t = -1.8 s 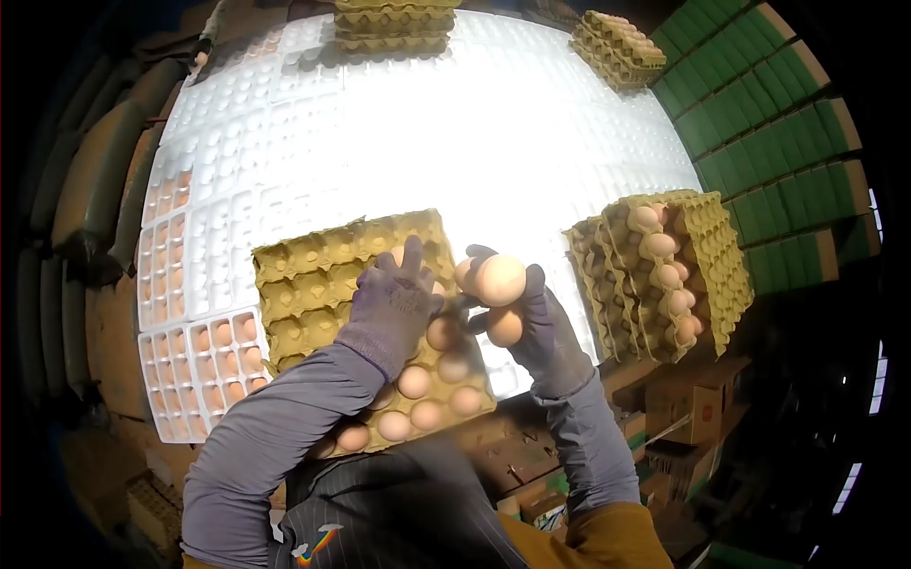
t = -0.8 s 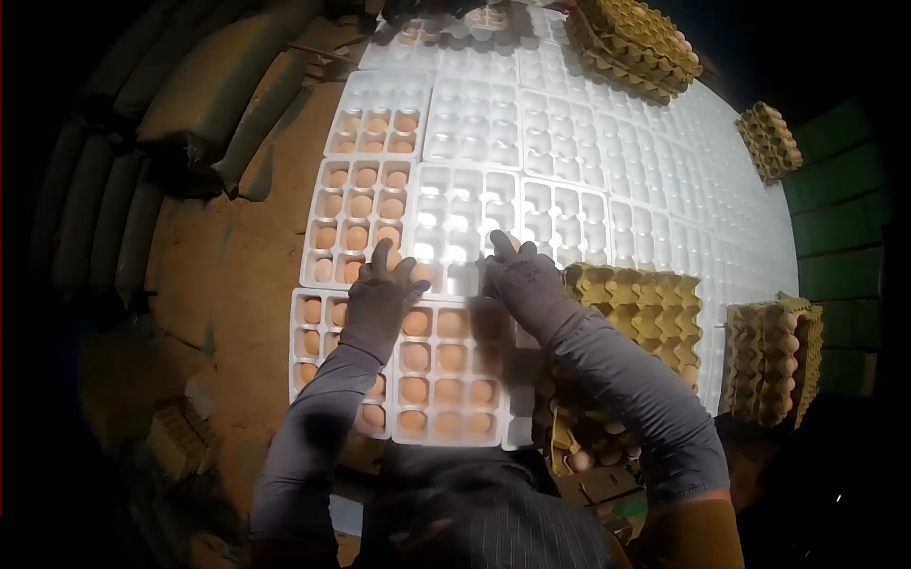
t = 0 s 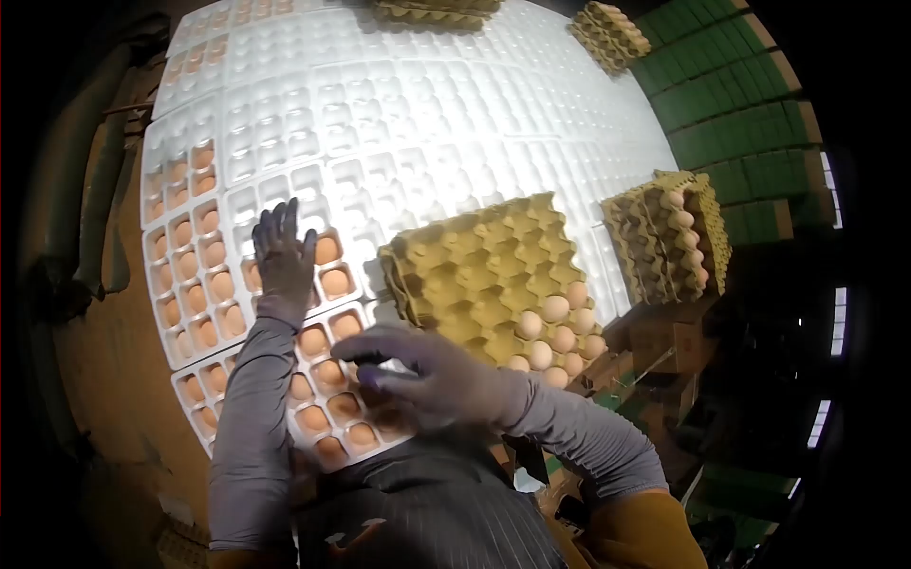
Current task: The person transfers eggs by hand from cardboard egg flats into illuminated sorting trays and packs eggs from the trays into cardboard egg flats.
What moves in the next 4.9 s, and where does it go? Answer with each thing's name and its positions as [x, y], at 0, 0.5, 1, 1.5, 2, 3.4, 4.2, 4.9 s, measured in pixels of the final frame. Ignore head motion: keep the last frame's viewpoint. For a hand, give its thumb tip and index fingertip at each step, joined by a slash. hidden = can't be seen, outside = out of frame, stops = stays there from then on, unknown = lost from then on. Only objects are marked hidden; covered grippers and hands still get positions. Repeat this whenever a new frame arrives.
handful of brown eggs: hidden [579, 287] [621, 281] [620, 294] [604, 293] [302, 202] stops
handful of brown eggs: hidden hidden [511, 369] [540, 322] [532, 348] [252, 223] stops
handful of brown eggs: hidden hidden hidden hidden hidden hidden [576, 353] [618, 320]
left hand: [305, 234]/[295, 201] [543, 339]/[546, 311] [529, 379]/[516, 351] [567, 348]/[560, 329] [573, 343]/[539, 318] [314, 254]/[315, 227] [533, 407]/[522, 408] [504, 398]/[530, 390]
right hand: [369, 380]/[341, 348] [610, 291]/[598, 271] [651, 288]/[634, 269] [662, 271]/[622, 292] [645, 265]/[592, 280] [544, 279]/[537, 258] [583, 368]/[581, 355] [650, 303]/[606, 310]

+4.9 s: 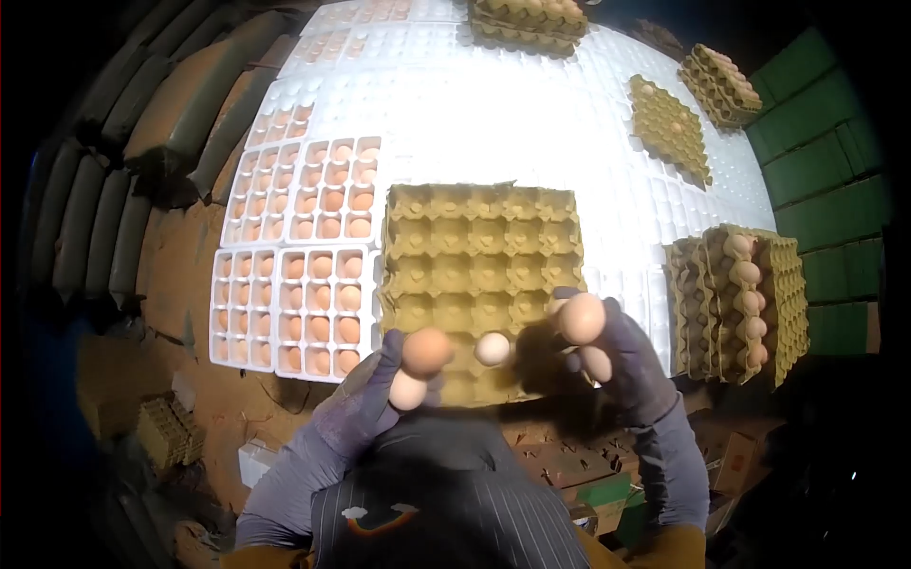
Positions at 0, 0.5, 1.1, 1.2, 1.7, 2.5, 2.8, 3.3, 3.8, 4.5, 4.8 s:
yellow cardboard egg flat: [484, 289] [484, 289] [484, 289] [484, 289] [484, 289] [474, 294] [471, 297] [530, 252] [822, 307] [799, 235] [302, 171]
pale egg: [492, 349] [492, 349] [491, 348] [491, 348] [490, 347] [673, 143] stops
handful of brown eggs: [584, 330] [347, 120] [362, 111] [369, 113] stops
handful of brown eggs: [419, 366] [297, 129] [329, 117] stops
left hand: [386, 330]/[440, 358] [307, 135]/[297, 124] [341, 107]/[348, 92] [338, 107]/[348, 92] [374, 210]/[376, 170] [410, 297]/[407, 242] [397, 294]/[378, 240] [417, 285]/[394, 219] [825, 258]/[839, 225] [803, 229]/[771, 154] [232, 301]/[213, 265]
right hand: [609, 300]/[562, 304] [340, 118]/[352, 110] [363, 99]/[356, 84] [366, 94]/[359, 77] [479, 349]/[482, 302] [670, 146]/[671, 140] [617, 215]/[619, 194] [628, 363]/[664, 306] [824, 388]/[837, 382] [803, 373]/[835, 352] [629, 326]/[659, 225]

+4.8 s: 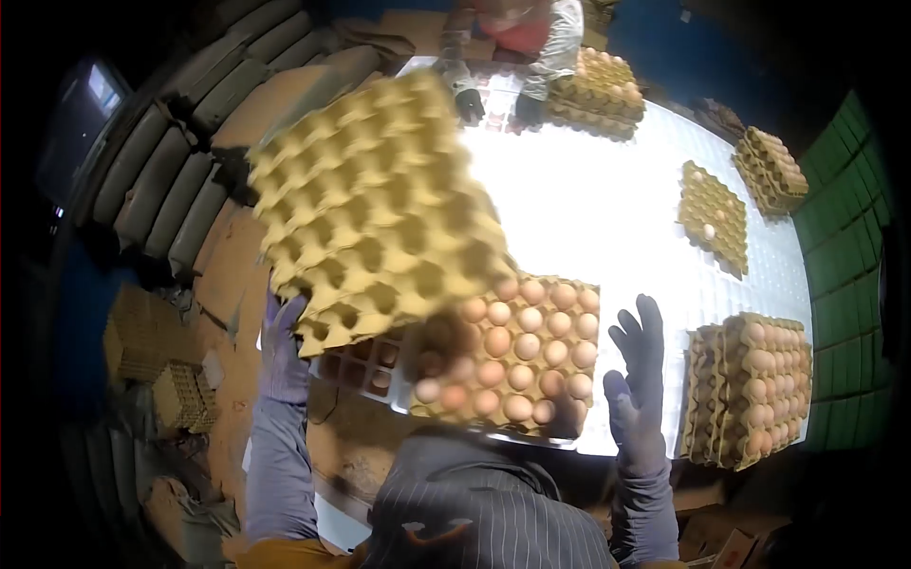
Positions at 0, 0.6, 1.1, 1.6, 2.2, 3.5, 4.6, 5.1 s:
yellow cardboard egg flat: [377, 213] [310, 287] stops
handful of brown eggs: hidden hidden [481, 301] [491, 296] [549, 340] [520, 179] stops
handful of brown eggs: hidden hidden [408, 273] [435, 294] [432, 321] [477, 180] stops
left hand: [301, 298]/[291, 267] [389, 301]/[396, 285] [418, 255]/[422, 254] [442, 298]/[441, 283] [428, 341]/[436, 318] [480, 185]/[478, 171] [469, 219]/[484, 203] [502, 290]/[513, 270]
right hand: [599, 380]/[648, 304] [470, 282]/[473, 259] [470, 308]/[476, 305] [470, 321]/[475, 310] [576, 290]/[525, 329] [515, 167]/[517, 159] [724, 216]/[726, 208] [561, 303]/[562, 272]

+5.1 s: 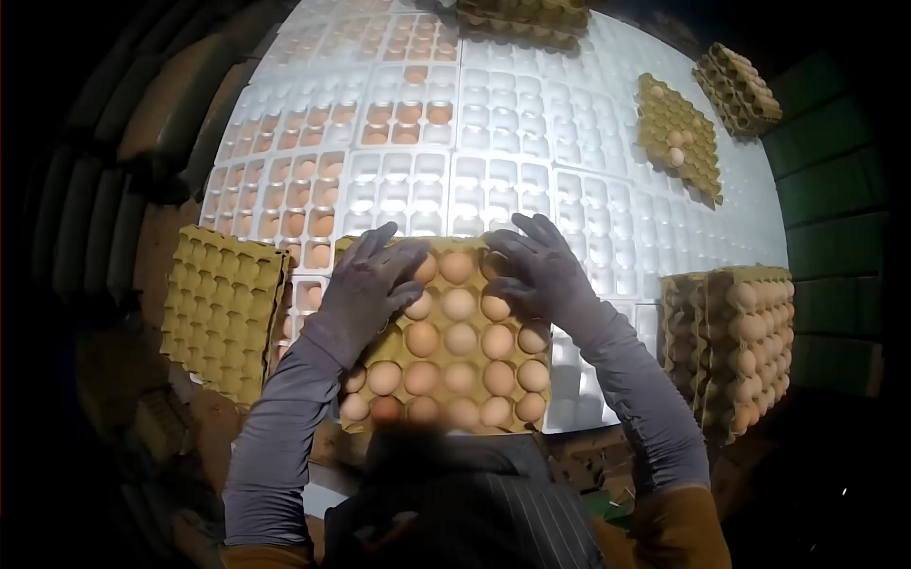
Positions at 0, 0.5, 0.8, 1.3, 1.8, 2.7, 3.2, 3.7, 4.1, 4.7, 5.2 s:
handful of brown eggs: [495, 267] [515, 236] [460, 258] [466, 285] [477, 289] [446, 136] [417, 173] [421, 179] stops
handful of brown eggs: [421, 267] [395, 282] [414, 296] [399, 303] [331, 296] [355, 161] hidden hidden hidden hidden hidden
handful of brown eggs: hidden hidden hidden hidden hidden hidden hidden hidden hidden [532, 267] [531, 297]
handful of brown eggs: hidden hidden hidden hidden hidden hidden hidden hidden hidden [490, 303] [462, 301]
left hand: [413, 281]/[423, 252] [416, 312]/[409, 278] [421, 309]/[416, 271] [425, 354]/[421, 318] [326, 283]/[346, 277] [368, 170]/[368, 151] [391, 157]/[393, 126] [351, 186]/[355, 163] [459, 352]/[462, 313] [515, 316]/[498, 284] [501, 310]/[506, 287]
right hand: [496, 284]/[492, 242] [513, 227]/[498, 220] [464, 276]/[472, 262] [459, 301]/[460, 288] [490, 249]/[446, 276] [430, 136]/[439, 126] [406, 189]/[402, 158] [536, 311]/[542, 276] [521, 284]/[522, 244] [537, 265]/[534, 237] [537, 317]/[539, 283]

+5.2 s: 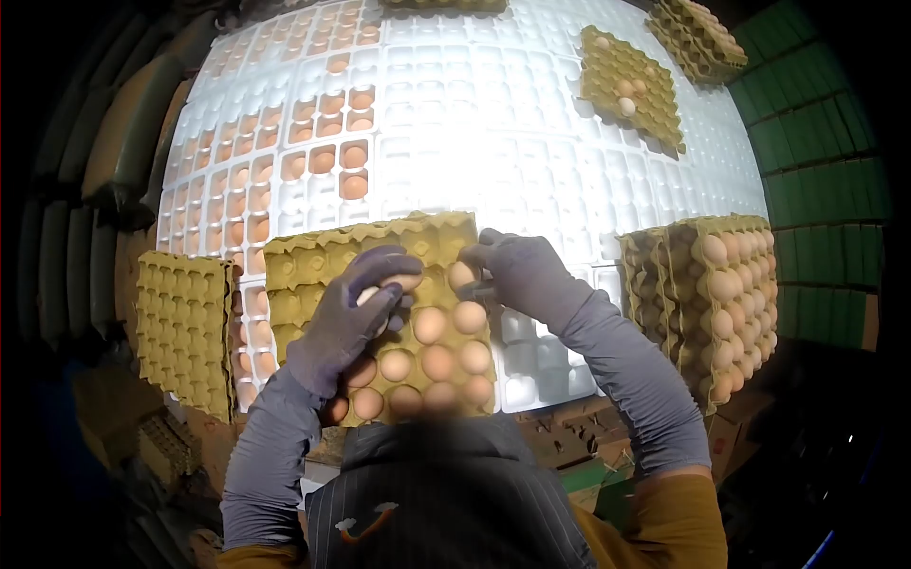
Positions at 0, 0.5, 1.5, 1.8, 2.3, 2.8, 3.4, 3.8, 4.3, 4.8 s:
handful of brown eggs: [465, 273] [481, 294] [432, 171] [461, 158] [456, 165] stops
handful of brown eggs: [387, 287] [413, 300] [398, 179] [420, 169] [402, 168] stops
handful of brown eggs: hidden hidden hidden hidden [468, 357] [473, 349] [438, 352] [399, 350] [439, 309] [487, 133]
handful of brown eggs: hidden hidden hidden hidden [293, 377] [284, 375] [322, 375] [297, 368] [355, 345] [365, 118]
left hand: [410, 295]/[415, 269] [427, 340]/[423, 311] [405, 162]/[410, 141] [438, 130]/[446, 99] [295, 395]/[292, 359] [286, 385]/[271, 351] [329, 390]/[318, 360] [298, 367]/[311, 353] [358, 382]/[356, 364] [374, 128]/[358, 111]
right hand: [467, 294]/[467, 258] [479, 319]/[482, 288] [423, 175]/[417, 164] [467, 133]/[467, 106] [476, 374]/[462, 342] [473, 357]/[471, 321] [443, 372]/[443, 342] [396, 375]/[400, 350] [416, 326]/[414, 287] [473, 140]/[486, 120]

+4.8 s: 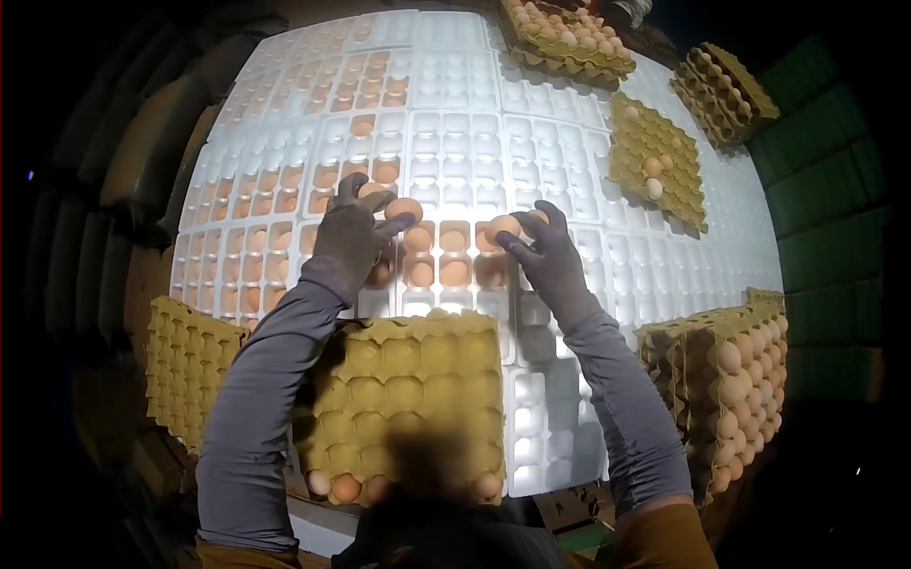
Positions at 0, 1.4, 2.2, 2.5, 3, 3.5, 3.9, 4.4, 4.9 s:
yellow cardboard egg flat: [403, 405] [391, 404] [544, 396] stops
handful of brown eggs: [515, 228] [483, 184] stops
handful of brown eggs: [390, 205] [430, 184] stops
handful of brown eggs: hidden [453, 488] [453, 488] [571, 470] [606, 463] [605, 456] [624, 446] [565, 465] [339, 270]
handful of brown eggs: hidden [344, 478] [344, 478] [455, 450] [426, 462] [533, 437] [543, 451] [374, 409] [315, 270]
left hand: [399, 220]/[383, 197] [290, 429]/[302, 416] [473, 439]/[467, 422] [461, 492]/[473, 469] [469, 492]/[469, 470] [558, 499]/[571, 477] [582, 498]/[573, 467] [350, 442]/[366, 426] [298, 291]/[291, 266]
right hand: [502, 242]/[515, 216] [481, 429]/[475, 412] [645, 412]/[618, 401] [558, 481]/[570, 461] [622, 478]/[609, 461] [599, 479]/[612, 463] [623, 465]/[630, 445] [549, 491]/[558, 447] [326, 287]/[324, 265]

